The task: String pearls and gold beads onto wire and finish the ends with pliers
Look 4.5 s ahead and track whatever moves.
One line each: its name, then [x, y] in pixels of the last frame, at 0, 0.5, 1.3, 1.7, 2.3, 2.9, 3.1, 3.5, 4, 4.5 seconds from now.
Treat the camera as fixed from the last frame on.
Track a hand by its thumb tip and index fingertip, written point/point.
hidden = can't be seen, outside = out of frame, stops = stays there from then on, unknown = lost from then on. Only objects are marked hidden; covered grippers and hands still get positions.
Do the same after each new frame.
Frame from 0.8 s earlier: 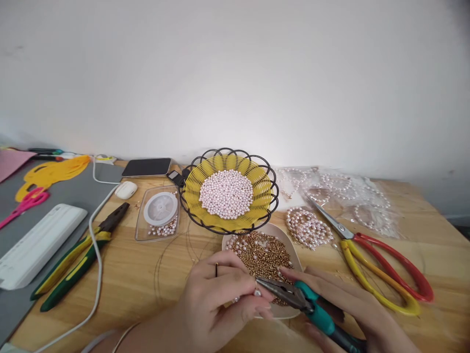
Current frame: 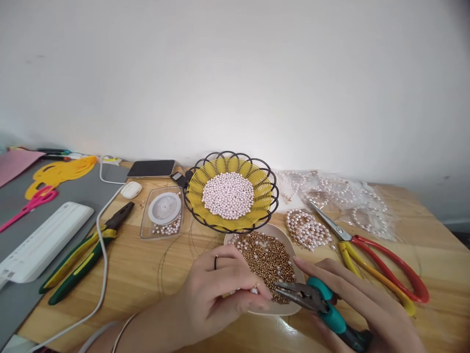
teal-handled needle-nose pliers: [322, 304] [312, 307] [311, 307] [312, 303] [332, 314] [315, 301] [315, 304] [315, 305] [316, 304] [314, 308]
pearl and gold bead strand: [253, 290] [257, 293] [258, 297] [260, 304] [272, 337] [266, 314] [266, 314] [266, 310] [262, 303] [266, 314]
left hand: [272, 304]/[273, 311] [274, 305]/[266, 307] [275, 304]/[272, 314] [280, 315]/[278, 323] outside [285, 328]/[268, 326] [287, 327]/[267, 325] [283, 326]/[269, 323] [282, 321]/[280, 319] [281, 334]/[273, 337]
right hand: [317, 306]/[302, 263] [310, 304]/[286, 265] [315, 304]/[286, 268] [311, 293]/[298, 261] [319, 277]/[329, 274] [313, 292]/[295, 258] [313, 296]/[294, 260] [309, 299]/[289, 264] [310, 294]/[291, 261] [312, 294]/[297, 262]

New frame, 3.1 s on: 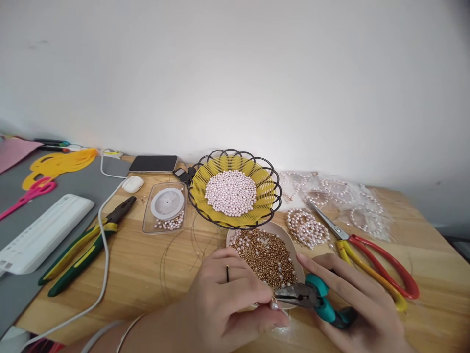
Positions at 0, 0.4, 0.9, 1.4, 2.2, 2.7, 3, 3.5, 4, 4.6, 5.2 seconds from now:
teal-handled needle-nose pliers: [316, 298] [316, 300] [317, 298] [316, 302] [335, 289] [329, 306] [320, 284] [320, 292] [335, 298] [338, 334] [337, 331]
pearl and gold bead strand: [273, 305] [273, 302] [269, 295] [274, 306] [268, 296] [270, 295] [268, 287] [269, 288] [268, 293] [279, 318] [275, 303]
left hand: [296, 317]/[273, 316] [292, 316]/[275, 314] [292, 311]/[285, 310] [292, 323]/[279, 328] [266, 284]/[255, 308] [274, 288]/[259, 312] [279, 286]/[264, 305] [279, 289]/[258, 314] [270, 286]/[256, 311] [287, 319]/[262, 338] [304, 329]/[276, 308]
right hand: [313, 291]/[298, 256] [310, 294]/[292, 259] [311, 289]/[294, 257] [313, 289]/[301, 257] [330, 300]/[312, 263] [333, 319]/[310, 281] [317, 284]/[295, 260] [319, 287]/[295, 261] [338, 309]/[310, 281] [375, 345]/[327, 346] outside/[318, 328]

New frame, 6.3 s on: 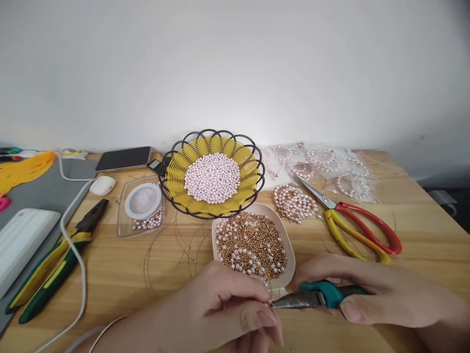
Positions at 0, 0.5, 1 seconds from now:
teal-handled needle-nose pliers: [322, 296] [315, 291] [317, 281]
left hand: [281, 309]/outside [271, 300]/[272, 321] [257, 284]/[259, 305]
right hand: [335, 311]/[294, 289] [323, 305]/[282, 277] [325, 298]/[292, 264]

